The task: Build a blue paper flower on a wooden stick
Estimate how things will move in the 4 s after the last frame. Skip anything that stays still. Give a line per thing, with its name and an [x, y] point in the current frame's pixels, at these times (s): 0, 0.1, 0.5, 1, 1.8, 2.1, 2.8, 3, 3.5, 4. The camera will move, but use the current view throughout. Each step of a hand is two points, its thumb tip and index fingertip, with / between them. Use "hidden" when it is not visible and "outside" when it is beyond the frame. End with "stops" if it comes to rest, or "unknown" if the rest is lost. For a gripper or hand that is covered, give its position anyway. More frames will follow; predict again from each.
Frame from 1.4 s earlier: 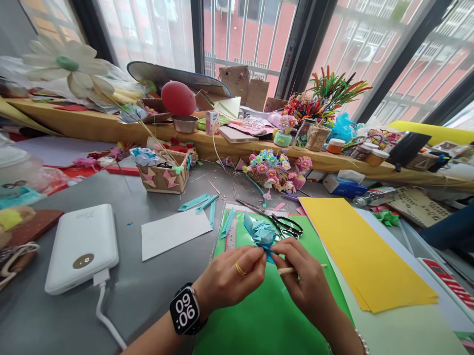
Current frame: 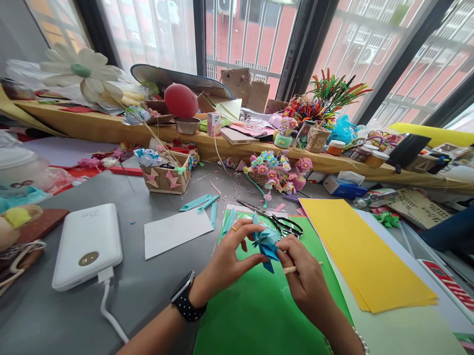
blue paper flower: [266, 243] [265, 240] [271, 238] [271, 241] [260, 270] [260, 274] [258, 281] [256, 286] [256, 284] [258, 281]
left hand: [268, 256]/[265, 230] [266, 252]/[259, 225] [267, 260]/[270, 250] [263, 256]/[272, 251] [256, 254]/[259, 257] [257, 260]/[260, 261] [257, 263]/[260, 267] [255, 268]/[258, 270] [253, 266]/[257, 269] [255, 263]/[258, 267]
right hand: [281, 253]/[274, 259] [282, 251]/[276, 257] [282, 254]/[279, 264] [274, 255]/[273, 262] [274, 256]/[267, 255] [273, 256]/[269, 262] [271, 264]/[270, 272] [268, 269]/[268, 276] [269, 268]/[269, 275] [268, 264]/[266, 270]

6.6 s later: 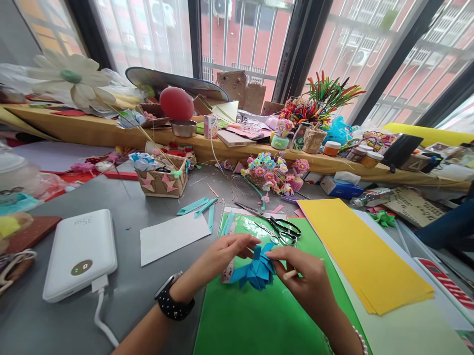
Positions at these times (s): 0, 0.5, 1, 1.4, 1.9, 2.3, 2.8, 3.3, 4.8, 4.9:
blue paper flower: [256, 270] [257, 281] [256, 281] [256, 279] [254, 280] [265, 251] [266, 253] [266, 253] [260, 280] [261, 279]
wooden stick: [300, 270] [301, 273] [303, 277] [306, 282] [299, 276] [302, 268] [304, 267] [305, 266] [306, 277] [307, 279]
left hand: [257, 241]/[263, 247] [263, 261]/[263, 259] [265, 259]/[260, 258] [264, 256]/[258, 257] [266, 253]/[260, 257] [270, 275]/[266, 230] [271, 271]/[269, 238] [271, 271]/[269, 238] [265, 260]/[262, 257] [265, 260]/[259, 258]
right hand: [276, 259]/[266, 259] [273, 268]/[256, 261] [271, 270]/[264, 270] [273, 273]/[267, 273] [271, 267]/[255, 258] [283, 250]/[274, 239] [286, 252]/[274, 241] [285, 250]/[275, 244] [275, 265]/[266, 265] [274, 267]/[269, 269]

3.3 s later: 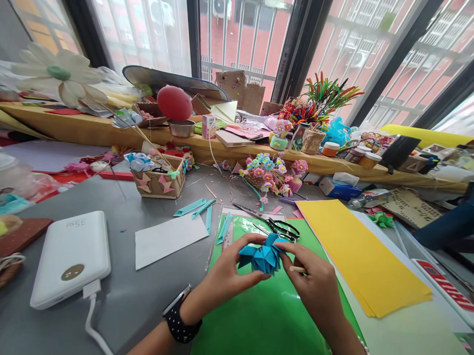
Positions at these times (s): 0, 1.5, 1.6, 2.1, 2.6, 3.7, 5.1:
blue paper flower: [264, 256] [258, 284] [259, 284] [257, 282] [256, 276] [263, 263] [258, 256]
wooden stick: [304, 270] [306, 282] [307, 284] [307, 290] [309, 287] [302, 278] [302, 294]
left hand: [269, 275]/[267, 241] [263, 263]/[260, 260] [263, 264]/[257, 262] [263, 262]/[256, 263] [262, 258]/[256, 259] [262, 270]/[262, 281] [259, 285]/[257, 237]
right hand: [284, 254]/[274, 247] [273, 269]/[265, 269] [273, 271]/[268, 273] [277, 275]/[275, 287] [277, 278]/[271, 279] [273, 267]/[280, 279] [270, 277]/[269, 279]

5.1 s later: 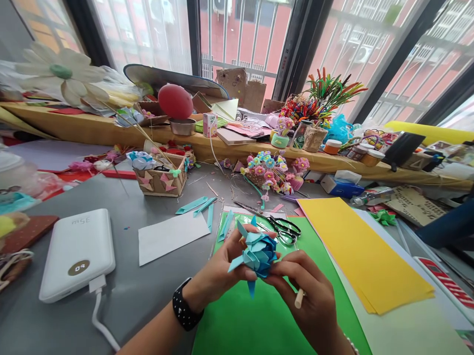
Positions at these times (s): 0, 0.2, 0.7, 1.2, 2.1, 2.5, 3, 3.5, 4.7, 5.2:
blue paper flower: [258, 252] [259, 254] [258, 254] [259, 254] [254, 237] [252, 237] [260, 238] [265, 241] [261, 248] [263, 246]
wooden stick: [302, 290] [301, 291] [300, 289] [300, 286] [311, 242] [309, 254] [299, 261] [301, 260] [300, 263] [297, 261]
left hand: [260, 281]/[258, 234] [261, 281]/[258, 236] [266, 286]/[261, 239] [265, 285]/[262, 242] [252, 246]/[255, 223] [247, 252]/[251, 214] [257, 245]/[258, 222] [261, 246]/[260, 226] [255, 259]/[258, 261] [257, 257]/[259, 252]
right hand: [271, 273]/[269, 275] [271, 273]/[269, 280] [273, 268]/[271, 279] [275, 270]/[272, 280] [302, 251]/[292, 227] [297, 253]/[287, 241] [276, 257]/[270, 250] [277, 254]/[275, 256] [262, 259]/[261, 262] [264, 256]/[264, 260]

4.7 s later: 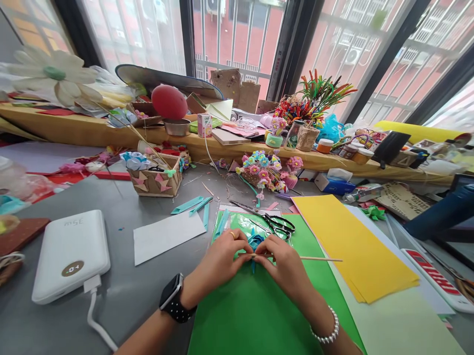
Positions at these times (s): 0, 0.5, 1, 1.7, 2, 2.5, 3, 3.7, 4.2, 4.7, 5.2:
blue paper flower: [256, 245] [257, 242] [259, 239] [255, 239] [261, 236] [261, 236] [257, 239] [254, 246] [256, 243] [258, 238] [259, 239]
left hand: [250, 255]/[253, 257] [252, 253]/[254, 248] [252, 263]/[245, 214] unknown
right hand: [257, 255]/[256, 257] [259, 252]/[259, 256] [262, 250]/[266, 258] [263, 250]/[262, 258] [266, 248]/[263, 257] [267, 248]/[264, 257] [258, 251]/[261, 261] [257, 256]/[255, 259] [260, 249]/[255, 256] [262, 249]/[256, 253] [268, 251]/[264, 255]

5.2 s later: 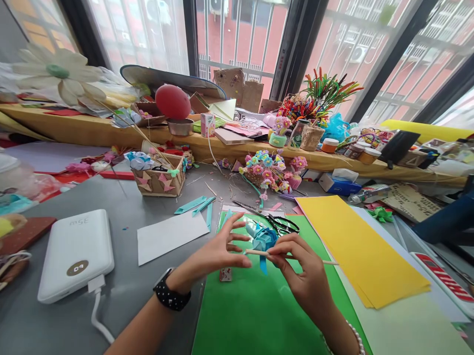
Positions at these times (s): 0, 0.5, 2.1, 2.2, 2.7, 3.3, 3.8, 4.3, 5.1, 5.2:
blue paper flower: [264, 241] [256, 248] [254, 248] [255, 248] [255, 250] [256, 250] [263, 241] [263, 245] stops
wooden stick: [291, 257] [282, 266] [291, 262] [291, 263] [288, 264] [287, 264] [306, 262] [297, 261] [305, 261] [305, 261]
left hand: [252, 259]/[246, 213] [257, 244]/[265, 229] [255, 236]/[254, 241] [255, 236]/[255, 242] [257, 240]/[257, 245] [253, 230]/[257, 252] [261, 262]/[266, 258] [262, 262]/[263, 260] [256, 259]/[255, 263] [258, 258]/[256, 263]
right hand: [273, 253]/[269, 257] [270, 270]/[261, 275] [265, 263]/[263, 254] [264, 262]/[263, 255] [262, 263]/[267, 268] [267, 262]/[265, 267] [268, 256]/[266, 260] [268, 256]/[265, 261] [265, 260]/[263, 265] [264, 260]/[262, 265]

